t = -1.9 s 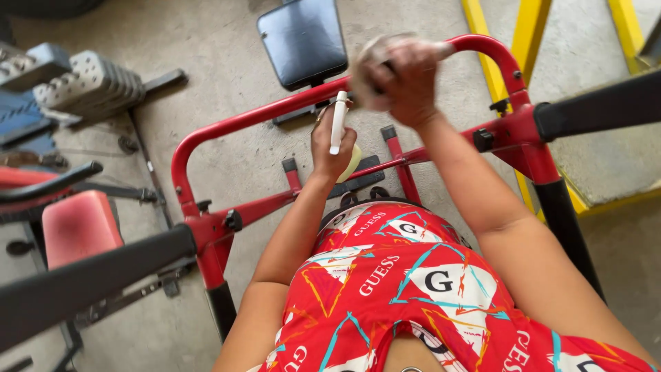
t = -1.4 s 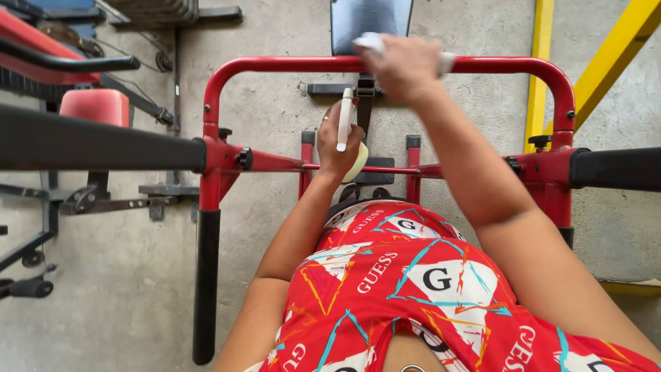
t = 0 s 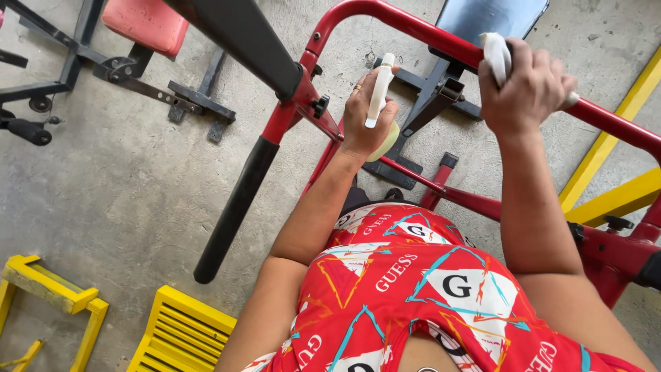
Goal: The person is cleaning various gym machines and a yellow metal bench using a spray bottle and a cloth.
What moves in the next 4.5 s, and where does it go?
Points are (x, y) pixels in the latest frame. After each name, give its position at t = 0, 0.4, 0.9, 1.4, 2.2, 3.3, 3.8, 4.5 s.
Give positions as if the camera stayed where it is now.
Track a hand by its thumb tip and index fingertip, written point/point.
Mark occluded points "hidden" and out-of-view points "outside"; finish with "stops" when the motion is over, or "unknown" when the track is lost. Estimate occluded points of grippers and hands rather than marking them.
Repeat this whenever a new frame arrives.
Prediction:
spray bottle with white trigger: (379, 114) (353, 97) (337, 134) (319, 149) (303, 212) (259, 285) (238, 319) (234, 316)
white and dark cleaning cloth: (508, 64) (376, 16) (328, 17) (322, 51) (277, 156) (231, 237) (222, 219) (204, 285)
left hand: (388, 103)/(391, 67) (364, 87)/(356, 50) (349, 125)/(345, 95) (329, 137)/(317, 109) (303, 200)/(278, 184) (260, 272)/(237, 260) (239, 306)/(216, 294) (227, 295)/(209, 285)
right hand: (491, 64)/(509, 40) outside/(381, 13) (331, 38)/(318, 16) (302, 59)/(304, 44) (289, 158)/(254, 143) (246, 260)/(206, 249) (208, 243)/(236, 219) (216, 290)/(189, 295)

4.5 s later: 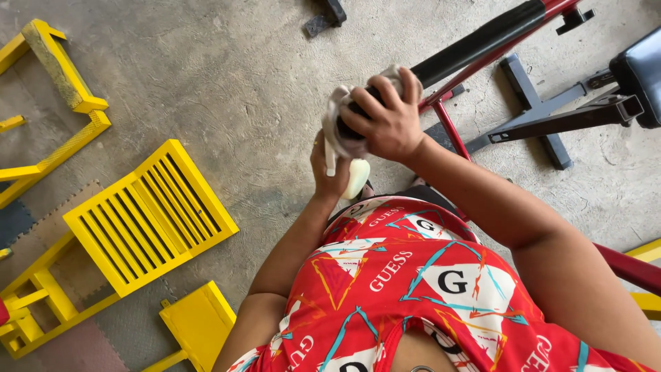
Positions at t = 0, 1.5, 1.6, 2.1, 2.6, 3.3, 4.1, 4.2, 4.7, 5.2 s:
spray bottle with white trigger: (344, 169) (414, 153) (422, 145) (417, 142) (400, 136) (458, 117) (520, 82) (514, 83) (504, 87) (435, 100)
white and dark cleaning cloth: (356, 114) (422, 84) (471, 51) (447, 57) (494, 34) (560, 12) outside outside (568, 31) (539, 25)
left hand: (353, 145)/(340, 124) (422, 141)/(415, 120) (430, 137)/(426, 110) (427, 133)/(429, 116) (410, 139)/(431, 107) (466, 119)/(492, 90) (528, 83)/(552, 51) (524, 84)/(544, 51) (514, 85)/(533, 56) (445, 100)/(451, 81)
right hand: (358, 129)/(341, 112) (433, 85)/(421, 70) (475, 54)/(469, 39) (439, 73)/(449, 45) (472, 45)/(509, 23) (599, 4)/(592, 6) unknown

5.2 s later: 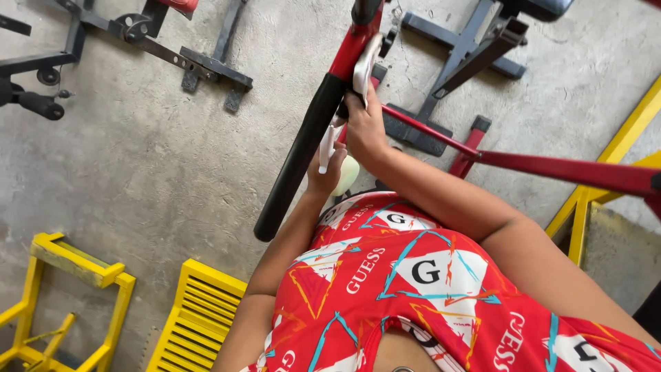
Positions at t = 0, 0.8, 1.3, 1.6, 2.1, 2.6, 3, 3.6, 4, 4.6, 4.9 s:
spray bottle with white trigger: (335, 160) (346, 208) (400, 255) (457, 286) (542, 305) (578, 289) (594, 242) (602, 169) (595, 156) (598, 165) (592, 161)
white and dark cleaning cloth: (366, 67) (392, 141) (462, 219) (571, 284) (632, 344) outside outside (647, 213) (594, 200) (586, 208) (596, 211)
left hand: (343, 155)/(337, 138) (356, 210)/(370, 190) (402, 260)/(427, 253) (459, 292)/(496, 290) (546, 313)/(588, 310) (587, 295)/(632, 288) (604, 245)/(652, 236) (600, 178)/(643, 179) (590, 165)/(631, 167) (591, 175)/(631, 183) (592, 170)/(630, 173)
right hand: (348, 96)/(353, 73) (398, 140)/(389, 128) (468, 227)/(472, 210) (562, 290)/(595, 287) (609, 347)/(651, 332) outside outside (623, 212)/outside (579, 187)/(614, 200) (589, 208)/(604, 211) (601, 208)/(614, 210)

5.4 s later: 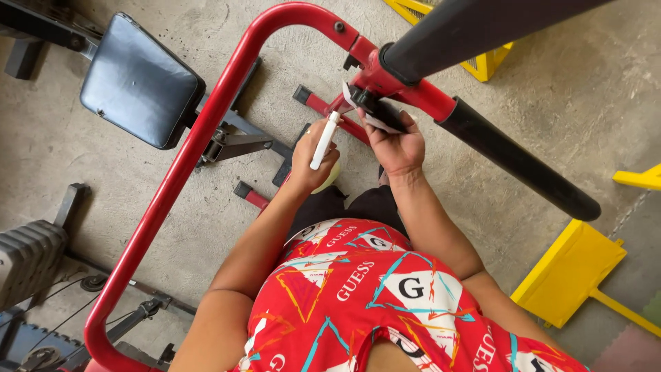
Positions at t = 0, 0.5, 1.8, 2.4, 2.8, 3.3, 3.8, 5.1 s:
spray bottle with white trigger: (324, 153) (336, 148) (347, 162) (435, 199) (530, 239) outside outside outside
white and dark cleaning cloth: (376, 111) (379, 108) (379, 123) (480, 193) (574, 224) outside outside outside
left hand: (333, 151)/(340, 120) (344, 147)/(353, 115) (356, 164)/(365, 134) (443, 204)/(459, 184) (532, 251)/(557, 232) outside outside outside
right hand: (397, 109)/(378, 90) (388, 67)/(376, 60) (390, 111)/(377, 106) (483, 193)/(499, 177) (560, 225)/(585, 215) outside outside outside

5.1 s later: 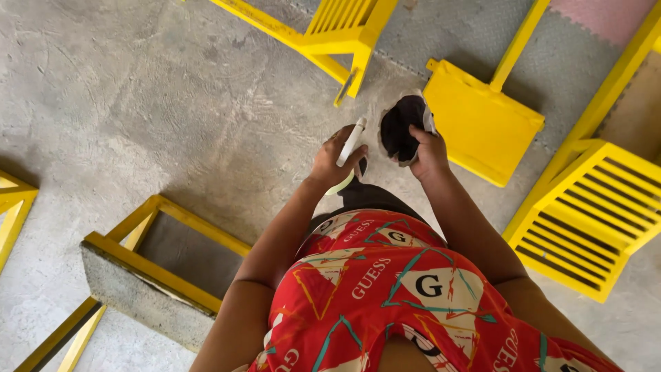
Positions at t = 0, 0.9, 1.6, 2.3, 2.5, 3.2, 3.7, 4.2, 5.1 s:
spray bottle with white trigger: (346, 155) outside outside outside outside outside outside outside outside
white and dark cleaning cloth: (404, 128) outside outside outside outside outside outside outside outside
left hand: (366, 149)/(359, 126) outside outside outside outside outside outside outside outside
right hand: (412, 125)/(414, 113) outside outside outside (366, 8)/outside outside outside outside (364, 7)/outside

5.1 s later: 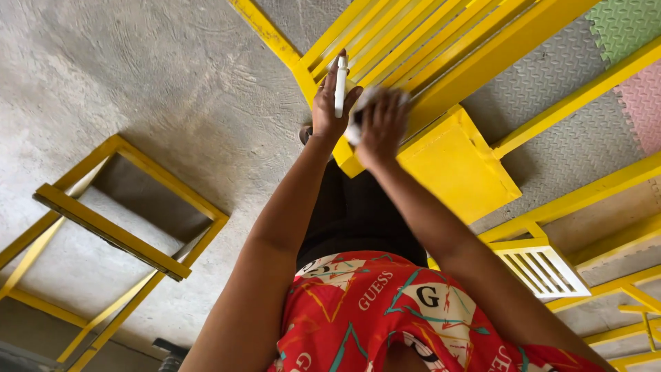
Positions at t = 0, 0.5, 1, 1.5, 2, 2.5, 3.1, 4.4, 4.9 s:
spray bottle with white trigger: (341, 93) (292, 144) (273, 150) (293, 140) (353, 96) (395, 68) (412, 67) outside outside
white and dark cleaning cloth: (372, 114) (381, 103) (366, 99) (409, 78) (424, 61) (435, 89) (459, 46) outside outside
left hand: (361, 88)/(339, 53) (310, 140)/(285, 114) (289, 146)/(263, 121) (310, 136)/(284, 109) (366, 86)/(340, 65) (411, 54)/(380, 30) (430, 57)/(404, 34) outside outside
right hand: (365, 125)/(373, 99) (361, 118)/(368, 96) (352, 117)/(355, 93) (395, 95)/(394, 70) (419, 75)/(413, 51) (438, 106)/(428, 78) (458, 61)/(450, 38) outside outside

